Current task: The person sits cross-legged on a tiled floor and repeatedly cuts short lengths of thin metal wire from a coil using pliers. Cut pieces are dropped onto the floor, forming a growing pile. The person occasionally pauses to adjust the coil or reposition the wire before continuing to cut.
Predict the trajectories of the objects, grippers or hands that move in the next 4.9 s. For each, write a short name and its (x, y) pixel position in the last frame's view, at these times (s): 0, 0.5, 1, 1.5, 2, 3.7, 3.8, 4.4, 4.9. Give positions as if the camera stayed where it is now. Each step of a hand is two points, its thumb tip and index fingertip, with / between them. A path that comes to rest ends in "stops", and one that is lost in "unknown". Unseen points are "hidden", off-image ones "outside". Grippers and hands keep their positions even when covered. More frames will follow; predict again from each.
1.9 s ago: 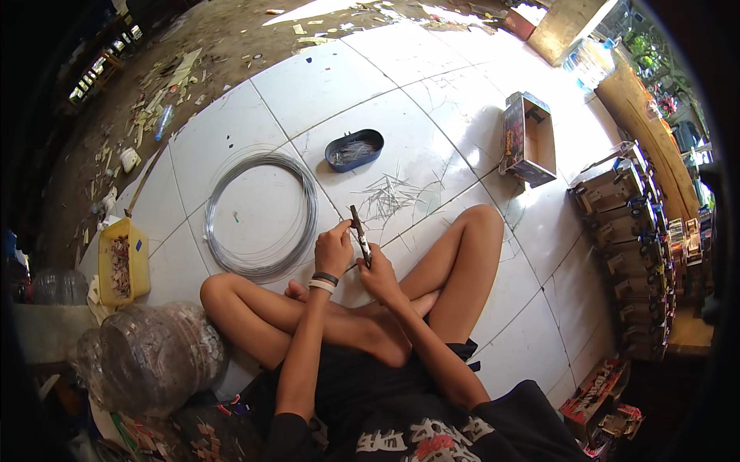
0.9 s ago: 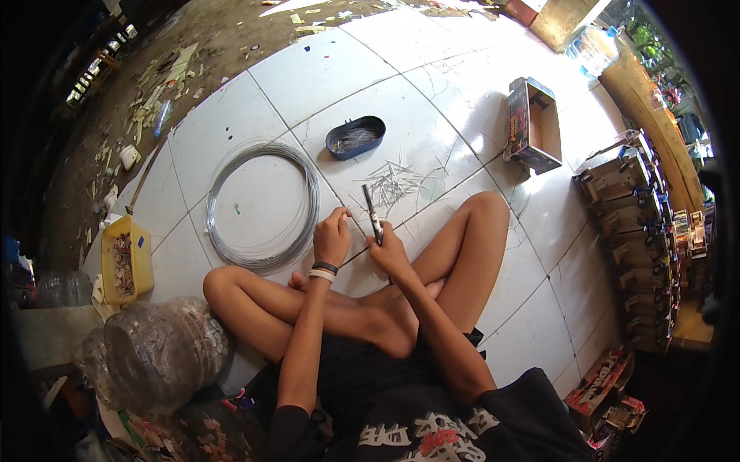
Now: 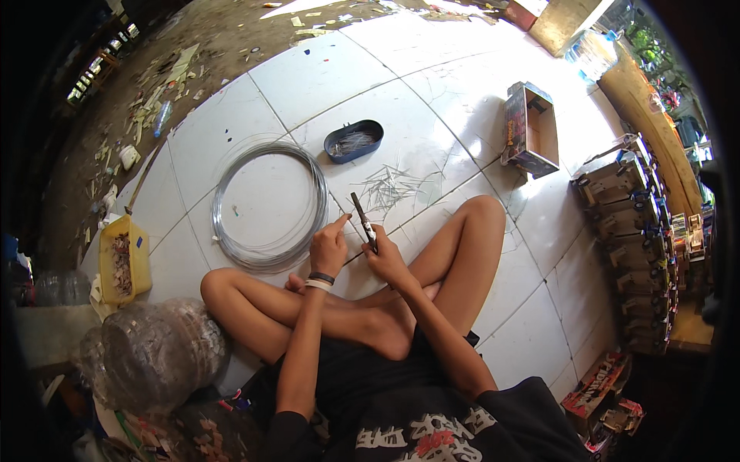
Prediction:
metal pliers: (364, 222) (364, 222) (366, 216) (389, 227) (388, 226) (430, 177) (432, 178) (404, 209) (387, 217)
coil of thin silver wire: (269, 206) (269, 206) (269, 206) (261, 208) (245, 206) (246, 203) (246, 203) (204, 165) (202, 162)
left hand: (340, 229)/(347, 214) (340, 230)/(346, 216) (341, 232)/(347, 220) (325, 247)/(329, 247) (246, 258)/(249, 264) (300, 200)/(289, 177) (304, 223)/(290, 201) (223, 209)/(219, 201) (349, 253)/(347, 254)
right hand: (365, 245)/(369, 229) (360, 244)/(367, 232) (363, 235)/(370, 235) (378, 236)/(377, 237) (378, 238)/(376, 239) (419, 202)/(408, 184) (422, 205)/(411, 185) (392, 227)/(389, 209) (373, 230)/(371, 219)

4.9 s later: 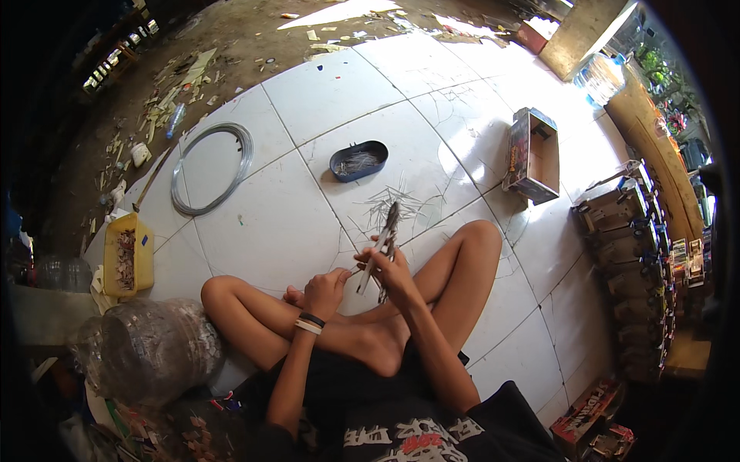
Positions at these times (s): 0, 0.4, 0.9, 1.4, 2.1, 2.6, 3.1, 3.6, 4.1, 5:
metal pliers: (386, 237) (414, 238) (400, 228) (374, 239) (375, 243) (372, 245) (377, 243) (373, 245) (382, 239) (371, 243)
left hand: (347, 269)/(346, 271) (350, 276)/(357, 274) (338, 278)/(345, 273) (349, 256)/(355, 236) (347, 260)/(356, 240) (350, 256)/(357, 237) (355, 252)/(363, 233) (352, 251)/(361, 232) (348, 253)/(355, 236) (345, 244)/(350, 230)
right hand: (372, 249)/(371, 238) (398, 242)/(401, 232) (382, 239)/(385, 229) (365, 259)/(374, 236) (366, 265)/(375, 238) (367, 270)/(370, 264) (372, 273)/(371, 262) (371, 274)/(370, 265) (367, 266)/(377, 268) (365, 266)/(372, 259)

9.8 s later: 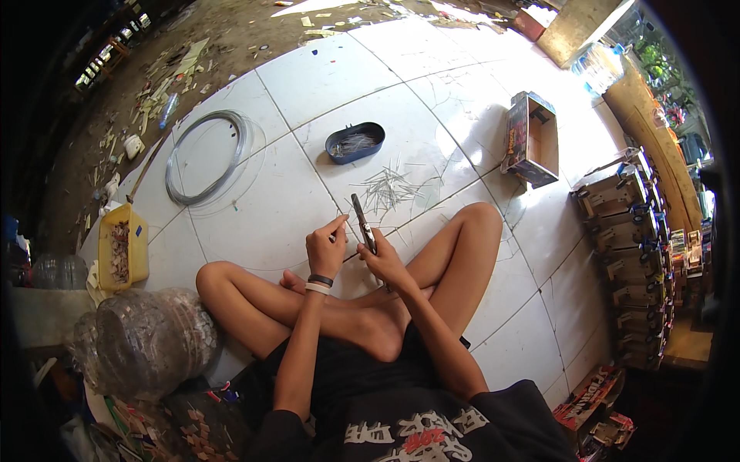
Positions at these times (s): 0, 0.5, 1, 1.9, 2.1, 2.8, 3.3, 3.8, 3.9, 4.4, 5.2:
metal pliers: (363, 224) (376, 216) (364, 225) (367, 222) (373, 214) (371, 218) (368, 224) (371, 218) (362, 223) (368, 223) (373, 217)
right hand: (358, 244)/(365, 237) (363, 236)/(370, 224) (361, 248)/(364, 232) (358, 250)/(369, 252) (367, 236)/(378, 240) (362, 236)/(368, 239) (361, 246)/(371, 246) (363, 236)/(372, 232) (358, 243)/(365, 237) (361, 242)/(367, 227) (366, 236)/(377, 234)

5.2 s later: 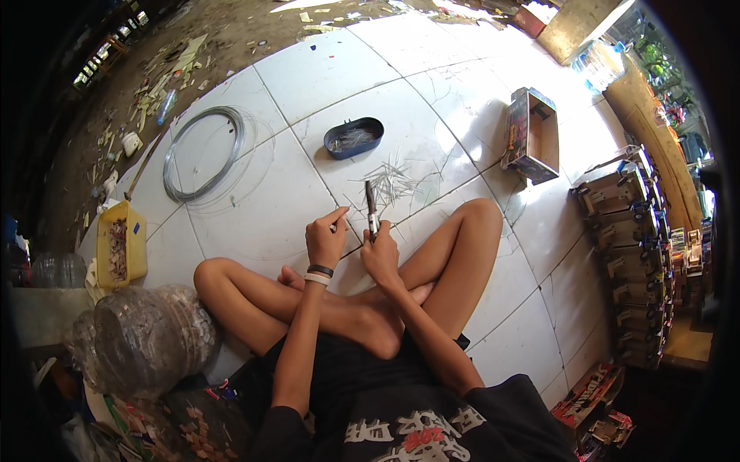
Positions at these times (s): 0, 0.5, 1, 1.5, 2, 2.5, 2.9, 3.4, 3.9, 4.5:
metal pliers: (372, 213) (358, 225) (369, 210) (363, 218) (363, 217) (358, 222) (362, 217) (360, 224) (366, 215) (370, 212)
right hand: (365, 232)/(376, 230) (355, 248)/(363, 237) (360, 227)/(367, 223) (358, 238)/(366, 235) (360, 239)/(372, 235) (355, 243)/(363, 231) (356, 237)/(362, 225) (355, 250)/(361, 248) (360, 237)/(367, 228) (362, 232)/(369, 229)

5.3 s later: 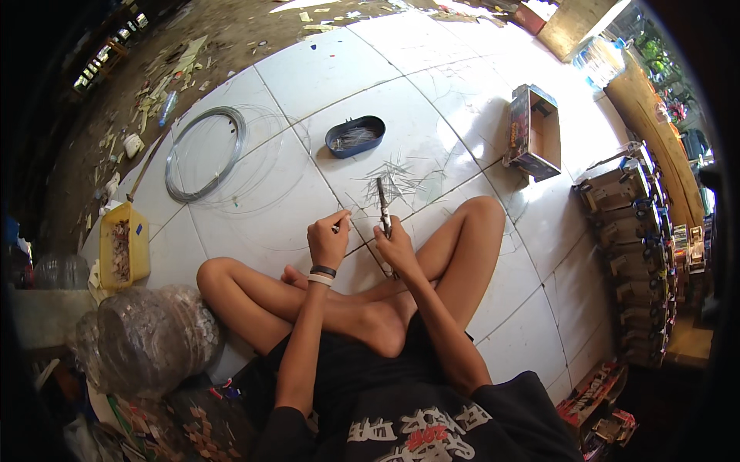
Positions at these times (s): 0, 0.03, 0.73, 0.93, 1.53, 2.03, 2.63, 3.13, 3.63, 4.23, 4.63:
metal pliers: (384, 209) (382, 211) (370, 212) (386, 202) (366, 217) (363, 226) (378, 213) (361, 220) (354, 226) (371, 213) (354, 227)
right hand: (376, 228)/(383, 226) (373, 230)/(380, 227) (364, 233)/(372, 218) (373, 220)/(381, 209) (361, 239)/(368, 220) (363, 260)/(372, 256) (366, 237)/(373, 237) (356, 245)/(362, 244) (350, 255)/(356, 247) (364, 241)/(373, 232) (359, 255)/(365, 231)

